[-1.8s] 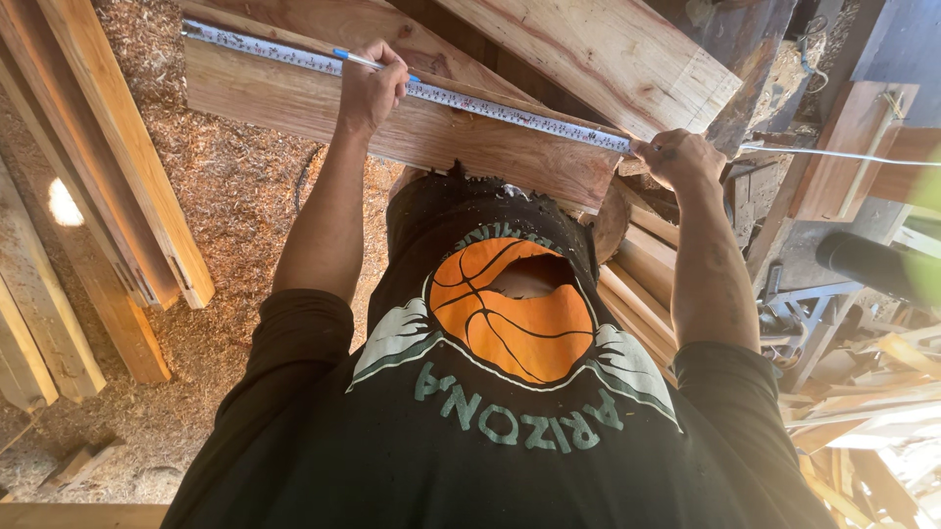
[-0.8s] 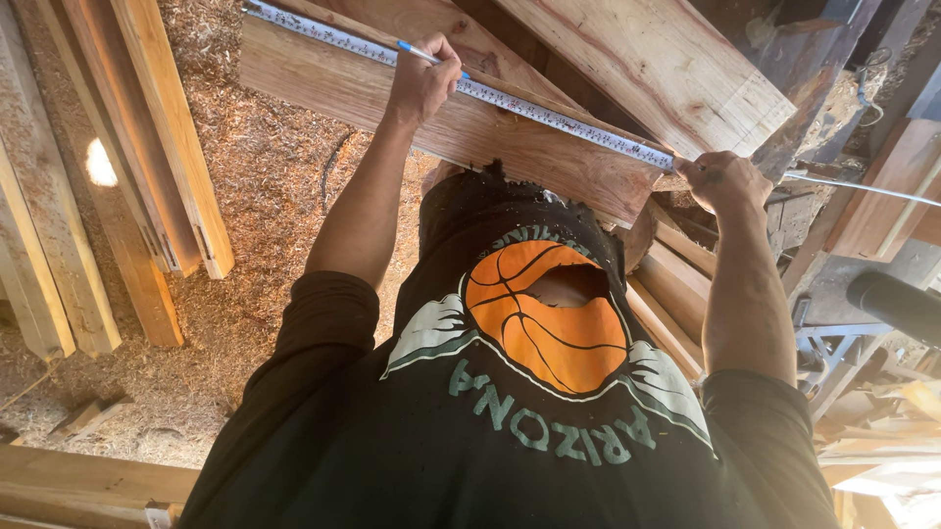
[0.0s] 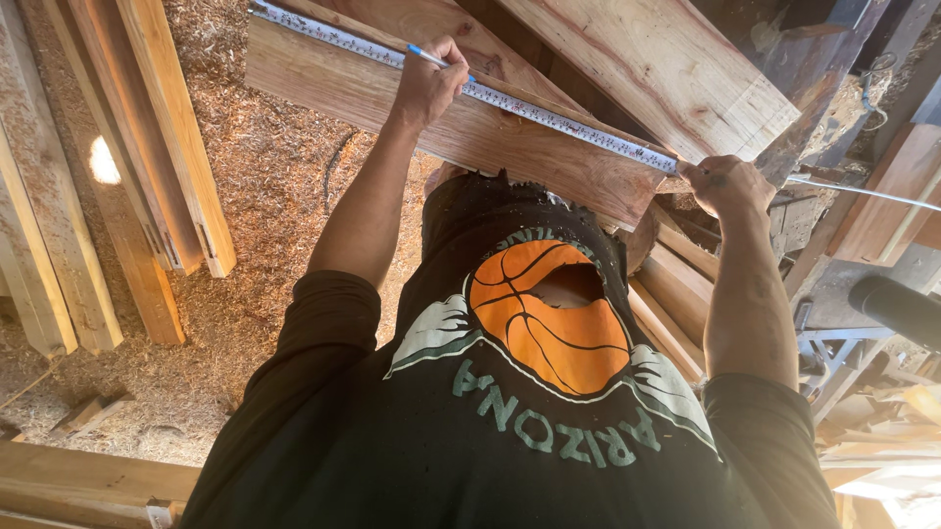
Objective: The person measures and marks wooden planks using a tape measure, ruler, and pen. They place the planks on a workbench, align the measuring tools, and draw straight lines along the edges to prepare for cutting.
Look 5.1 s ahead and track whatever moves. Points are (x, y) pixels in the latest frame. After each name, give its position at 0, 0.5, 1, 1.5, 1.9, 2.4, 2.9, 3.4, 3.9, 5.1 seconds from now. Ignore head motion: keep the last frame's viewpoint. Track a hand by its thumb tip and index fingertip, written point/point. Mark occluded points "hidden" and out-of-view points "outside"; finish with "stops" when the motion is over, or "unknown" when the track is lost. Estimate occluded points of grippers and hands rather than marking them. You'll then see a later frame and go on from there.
blue and white pen: (441, 63) (442, 63) (443, 64) (443, 64) (433, 58) (388, 63) (516, 108) (545, 104) (479, 126) (436, 117)
tape measure: (525, 110) (525, 109) (527, 110) (527, 110) (526, 108) (518, 115) (553, 175) (712, 158) (739, 135) (607, 172)
left hand: (465, 66)/(462, 75) (463, 66)/(462, 75) (463, 66)/(462, 76) (463, 67)/(462, 76) (459, 60)/(460, 64) (413, 57)/(405, 45) (533, 147)/(515, 124) (568, 133)/(570, 101) (503, 152)/(501, 98) (461, 94)/(452, 99)
right hand: (678, 166)/(697, 181) (677, 167)/(696, 183) (677, 165)/(696, 183) (678, 166)/(696, 182) (678, 165)/(695, 181) (671, 176)/(676, 177) (592, 253)/(594, 222) (690, 162)/(711, 157) (723, 129)/(775, 126) (715, 225)/(715, 222)

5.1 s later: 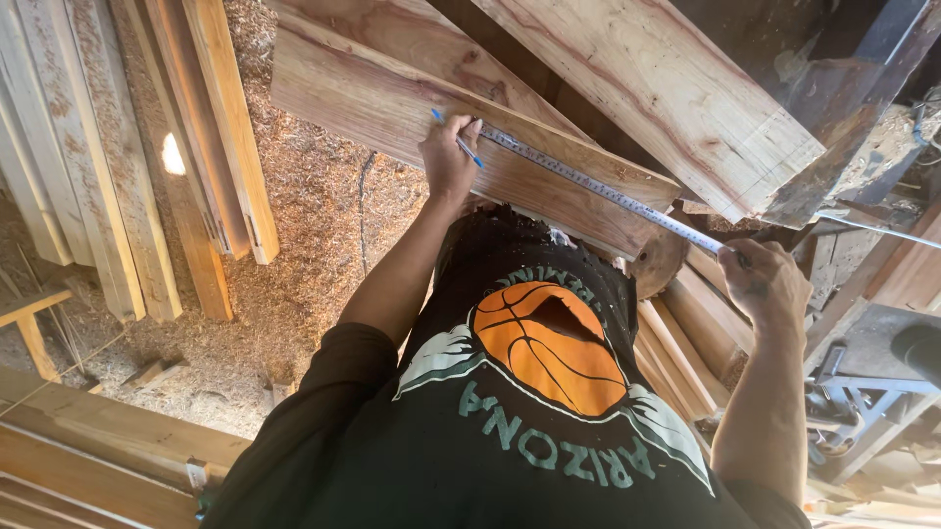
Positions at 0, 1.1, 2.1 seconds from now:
blue and white pen: (459, 140) (462, 137) (546, 147)
tape measure: (617, 197) (610, 210) (789, 332)
left hand: (481, 120)/(475, 123) (491, 138)/(488, 136) (559, 187)/(568, 123)
right hand: (724, 254)/(728, 251) (704, 266)/(713, 257) (834, 333)/(814, 324)

